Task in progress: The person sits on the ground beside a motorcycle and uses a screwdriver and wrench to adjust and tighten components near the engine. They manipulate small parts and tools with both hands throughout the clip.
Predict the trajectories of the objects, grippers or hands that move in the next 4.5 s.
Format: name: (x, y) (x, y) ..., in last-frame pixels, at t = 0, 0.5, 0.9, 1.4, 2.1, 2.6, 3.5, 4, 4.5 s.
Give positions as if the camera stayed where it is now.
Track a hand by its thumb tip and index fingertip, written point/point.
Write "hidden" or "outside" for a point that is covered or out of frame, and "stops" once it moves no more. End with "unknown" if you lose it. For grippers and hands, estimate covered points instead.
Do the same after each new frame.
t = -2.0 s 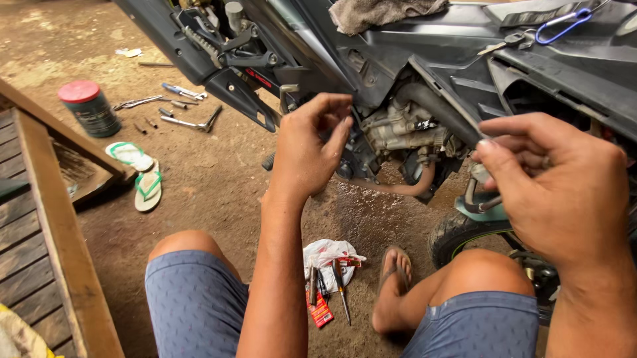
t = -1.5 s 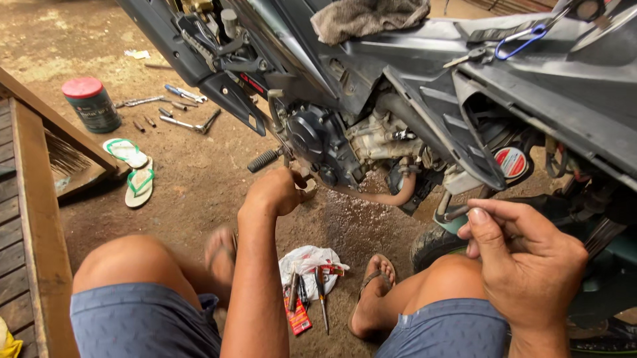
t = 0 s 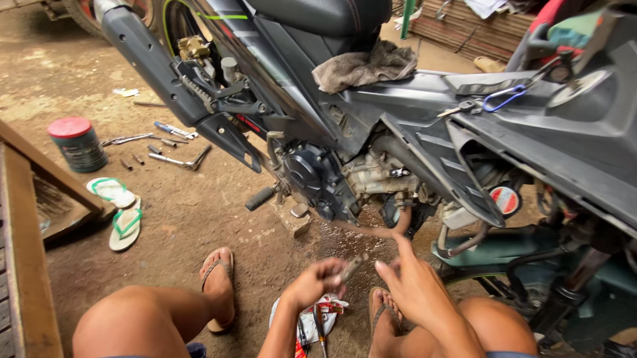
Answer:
spark plug: (351, 267) hidden hidden hidden (399, 195) (399, 192) (399, 186) stops
left hand: (339, 281)/(348, 269) (388, 191)/(388, 191) (418, 194)/(417, 188) (403, 198)/(402, 196) (398, 193)/(404, 195) (387, 189)/(399, 193) (399, 184)/(403, 191) (387, 184)/(395, 190) (395, 181)/(398, 187)
right hand: (379, 264)/(394, 235) (424, 214)/(443, 209) (424, 220)/(440, 210) (425, 190)/(431, 185) (420, 184)/(423, 178) (419, 179)/(415, 180) (413, 173)/(412, 179) (413, 175)/(410, 176) (409, 177)/(406, 185)

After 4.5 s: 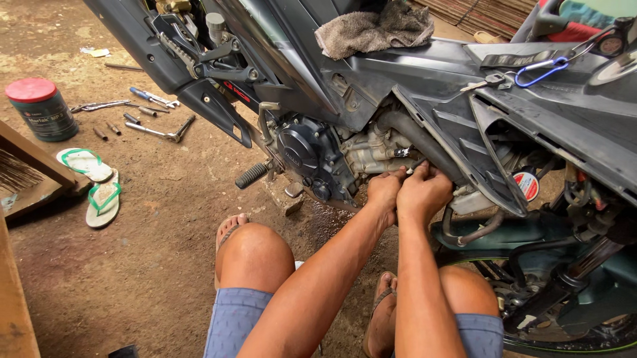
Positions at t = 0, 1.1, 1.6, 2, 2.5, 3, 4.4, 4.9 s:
left hand: (404, 166)/(407, 172) (412, 159)/(414, 168) (416, 154)/(423, 160) (417, 158)/(422, 169) (417, 158)/(423, 169) (419, 158)/(423, 168) (417, 158)/(425, 165) (413, 164)/(416, 172)
right hand: (423, 163)/(419, 170) (424, 155)/(430, 159) (428, 158)/(434, 159) (428, 154)/(436, 160) (427, 152)/(438, 158) (427, 153)/(437, 159) (423, 157)/(436, 164) (429, 157)/(443, 160)

